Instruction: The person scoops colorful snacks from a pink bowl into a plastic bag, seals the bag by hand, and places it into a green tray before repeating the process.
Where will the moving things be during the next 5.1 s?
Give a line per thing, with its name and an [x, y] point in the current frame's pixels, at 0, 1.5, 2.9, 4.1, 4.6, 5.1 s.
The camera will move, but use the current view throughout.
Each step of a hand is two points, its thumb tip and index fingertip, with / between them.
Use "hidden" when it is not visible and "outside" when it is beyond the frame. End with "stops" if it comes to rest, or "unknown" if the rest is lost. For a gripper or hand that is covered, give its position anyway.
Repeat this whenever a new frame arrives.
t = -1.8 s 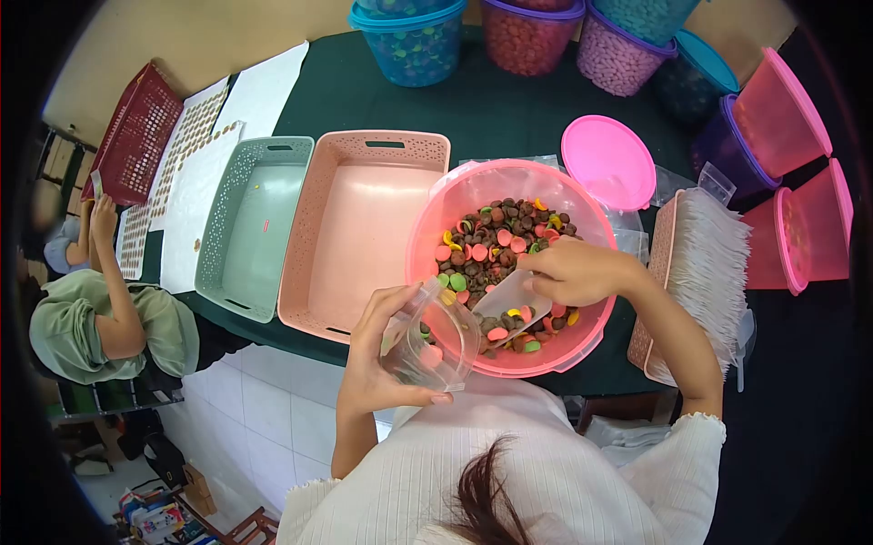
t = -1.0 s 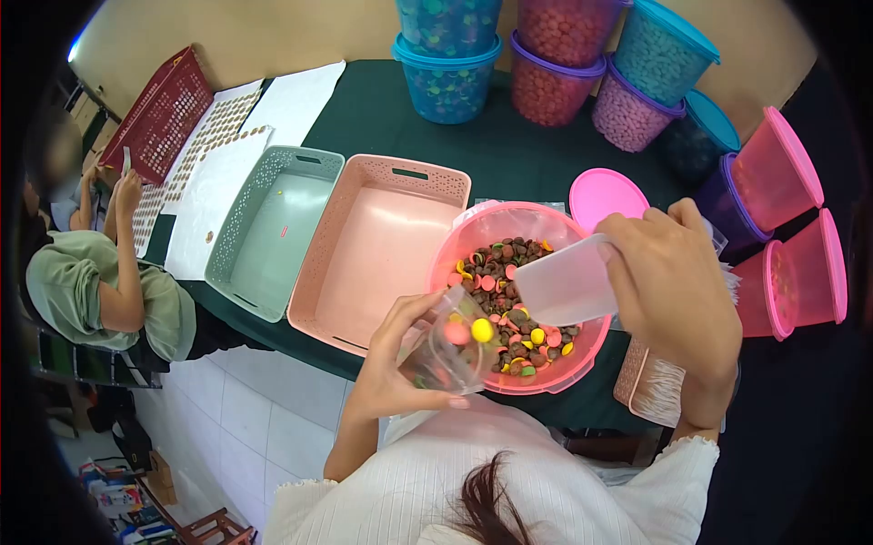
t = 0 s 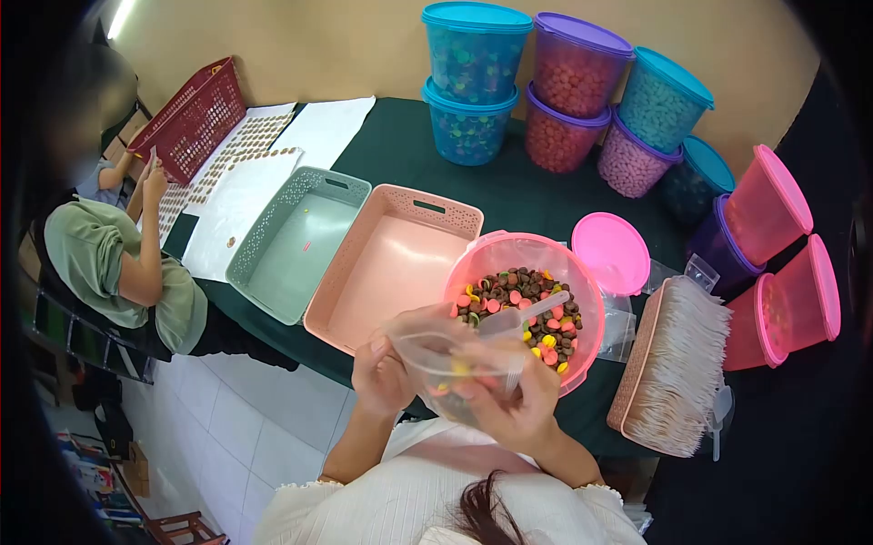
clear zip bag: [458, 365] [449, 391] [379, 359] [340, 323] [328, 314] [327, 308]
left hand: [372, 334]/[436, 304] [251, 342]/[248, 313] [232, 314]/[215, 287] [219, 260]/[212, 243] [237, 248]/[249, 234] [261, 256]/[266, 251]
right hand: [454, 387]/[477, 351] [391, 381]/[399, 336] [293, 328]/[302, 295] [263, 271]/[277, 255] [265, 251]/[274, 244] [271, 256]/[269, 253]

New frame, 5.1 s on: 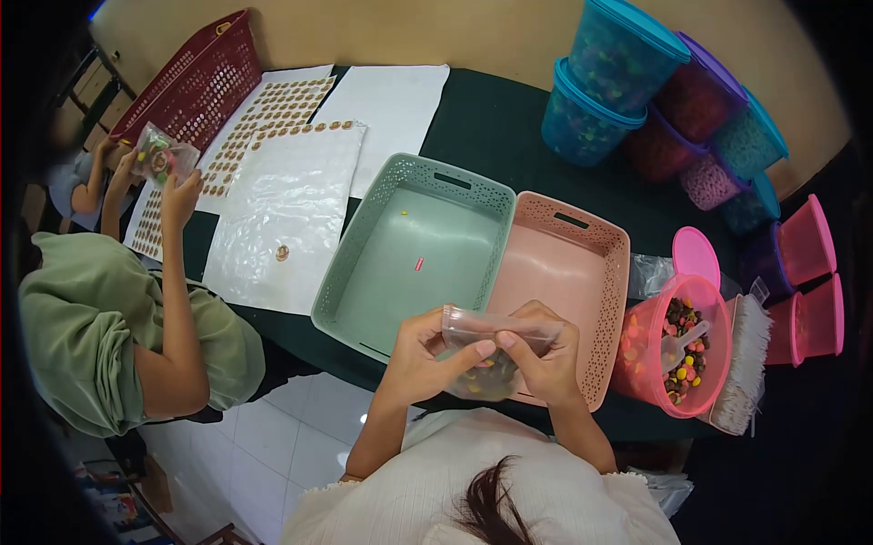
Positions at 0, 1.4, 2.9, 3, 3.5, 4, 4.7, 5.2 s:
clear zip bag: [491, 354] [459, 324] [435, 296] stops
clear zip bag: hidden hidden hidden hidden hidden hidden [790, 379] [733, 396]
clear zip bag: hidden hidden hidden hidden hidden hidden [794, 357] [740, 361]
left hand: [487, 340]/[489, 330] [458, 333]/[455, 324] [655, 417]/[656, 379] [689, 428]/[685, 389] [746, 432]/[745, 414] [749, 430]/[748, 417] [752, 416]/[753, 393] [721, 411]/[721, 406]
right hand: [502, 337]/[496, 331] [482, 332]/[479, 326] [661, 414]/[668, 404] [695, 418]/[701, 411] [727, 445]/[729, 442] [746, 390]/[753, 381] [800, 376]/[795, 372] [789, 378]/[783, 368]

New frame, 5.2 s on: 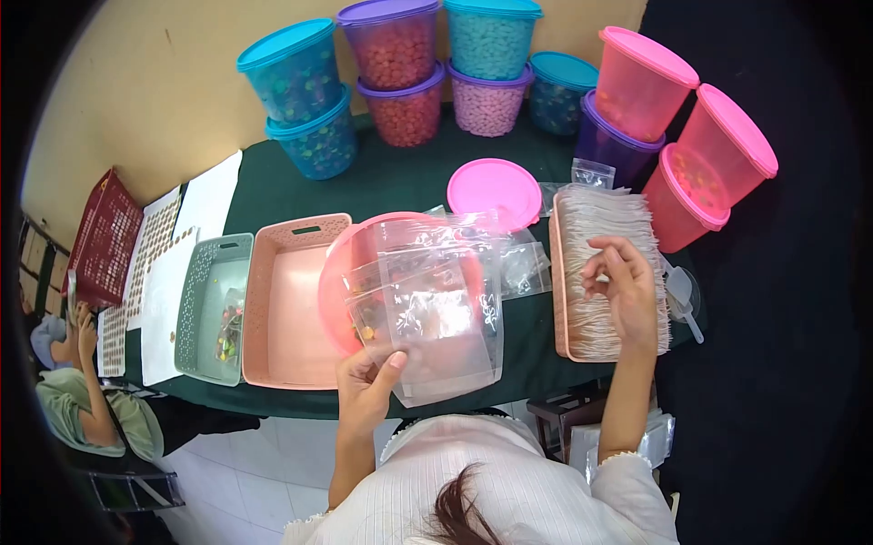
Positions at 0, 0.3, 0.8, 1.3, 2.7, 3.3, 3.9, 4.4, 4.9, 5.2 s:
clear zip bag: [436, 331] [400, 338] [356, 340] [381, 343] [344, 284] [362, 282] [356, 307] [351, 324] [313, 359] [313, 365]
clear zip bag: [447, 279] [456, 310] [602, 265] [581, 252] stops
left hand: [399, 357]/[406, 350] [385, 363]/[390, 351] [336, 361]/[346, 350] [356, 374]/[368, 358] [336, 344]/[310, 321] [300, 294]/[268, 269] [285, 311]/[285, 320] [336, 359]/[255, 285] [334, 402]/[307, 322] [328, 414]/[314, 334]
right hand: [601, 259]/[583, 250] [476, 332]/[474, 308] [623, 244]/[637, 232] [407, 291]/[406, 287] [417, 322]/[417, 309] [437, 324]/[441, 311] [433, 315]/[429, 304] [403, 327]/[404, 325] [399, 303]/[394, 279] [410, 305]/[407, 281]

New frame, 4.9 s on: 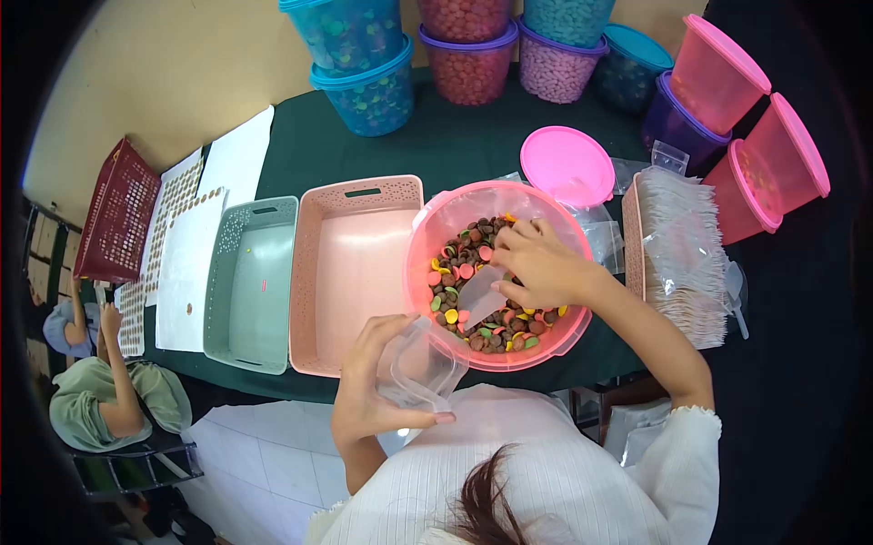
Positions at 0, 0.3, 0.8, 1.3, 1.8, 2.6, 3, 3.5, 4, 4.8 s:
translucent plastic scoop: [486, 292] [482, 293] [467, 241] [449, 273] [497, 306] [492, 301] [511, 230] [496, 248] [504, 187] [492, 261]
clear zip bag: [420, 365] [411, 368] [418, 361] [424, 359] [424, 357] [424, 352] [447, 295] [457, 296] [440, 302] [423, 353]
left hand: [445, 413]/[413, 320] [432, 424]/[412, 330] [431, 417]/[421, 326] [441, 411]/[422, 326] [446, 408]/[419, 323] [455, 404]/[421, 314] [483, 335]/[428, 262] [491, 331]/[442, 259] [479, 343]/[424, 261] [447, 406]/[425, 315]
right hand: [501, 287]/[492, 259] [509, 288]/[503, 259] [501, 239]/[493, 228] [478, 267]/[463, 258] [527, 294]/[511, 292] [508, 274]/[520, 284] [529, 193]/[552, 198] [502, 208]/[524, 204] [531, 183]/[537, 174] [516, 256]/[508, 246]

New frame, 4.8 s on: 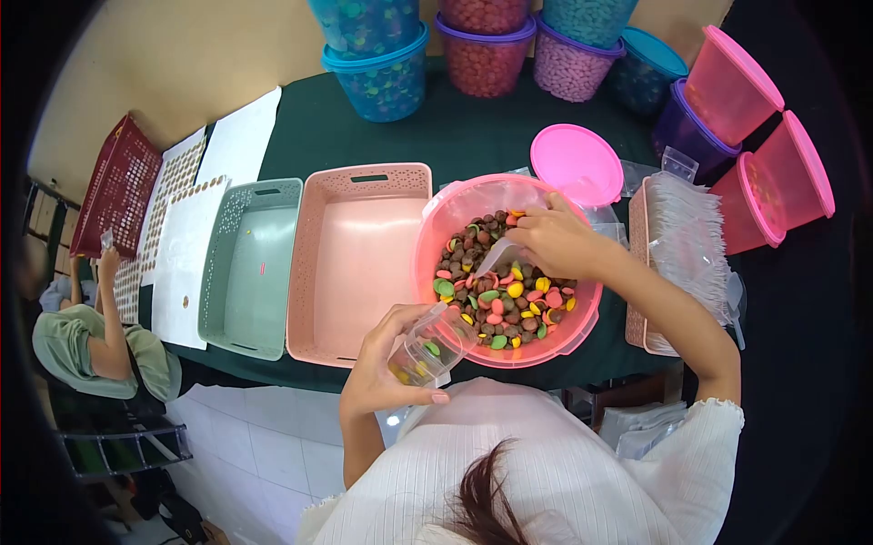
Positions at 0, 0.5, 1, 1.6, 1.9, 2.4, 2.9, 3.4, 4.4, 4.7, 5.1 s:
translucent plastic scoop: [502, 256] [491, 302] [526, 253] [517, 285] [555, 232] [517, 269] [513, 266] [534, 277] [510, 262] [472, 300] [522, 262]
clear zip bag: [430, 347] [428, 347] [457, 311] [477, 326] [453, 315] [391, 369] [408, 391] [425, 384] [398, 328] [415, 328] [401, 339]
left hand: [452, 403]/[433, 308] [452, 404]/[435, 308] [492, 363]/[442, 266] [518, 371]/[467, 269] [498, 370]/[437, 265] [285, 363]/[379, 292] [321, 382]/[394, 314] [361, 378]/[418, 317] [431, 376]/[391, 289] [446, 377]/[411, 283] [429, 384]/[382, 295]
right hand: [525, 252]/[518, 241] [510, 288]/[519, 294] [556, 227]/[570, 222] [557, 258]/[571, 255] [588, 203]/[594, 213] [534, 278]/[535, 259] [539, 263]/[538, 242] [555, 275]/[554, 263] [530, 259]/[545, 260] [478, 307]/[497, 292] [556, 275]/[569, 268]

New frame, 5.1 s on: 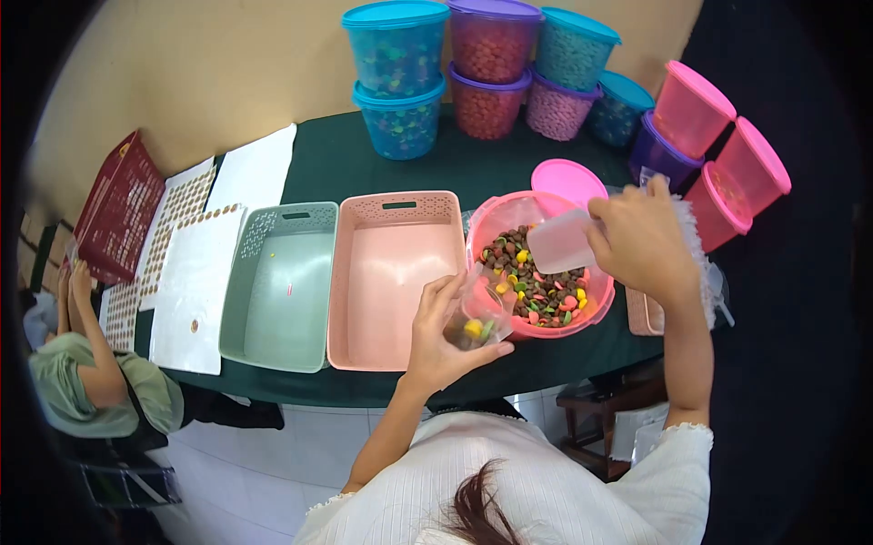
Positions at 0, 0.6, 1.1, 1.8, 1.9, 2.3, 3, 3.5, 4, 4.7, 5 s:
translucent plastic scoop: [563, 241] [550, 257] stops
clear zip bag: [475, 313] [459, 380] [393, 388] [246, 343] [258, 336] [266, 331] [269, 328] [307, 310] stops
clear zip bag: [669, 253] [669, 253] [669, 253] [669, 253] [669, 253] [669, 253] [669, 253] [669, 253] [675, 262] [645, 291] [579, 297]
left hand: [506, 345]/[464, 271] [414, 361]/[433, 352] [350, 383]/[348, 374] [196, 319]/[208, 315] [204, 312]/[210, 309] [217, 296]/[223, 291] [229, 290]/[245, 295] [270, 271]/[268, 252] [513, 296]/[514, 285] [657, 293]/[593, 230] [631, 356]/[599, 243]
right hand: [598, 231]/[604, 228] [474, 339]/[457, 339] [365, 363]/[360, 361] [213, 304]/[209, 305] [221, 292]/[222, 296] [228, 287]/[230, 286] [260, 298]/[259, 289] [404, 351]/[405, 352] [656, 270]/[681, 249] [721, 287]/[706, 280] [663, 281]/[650, 275]

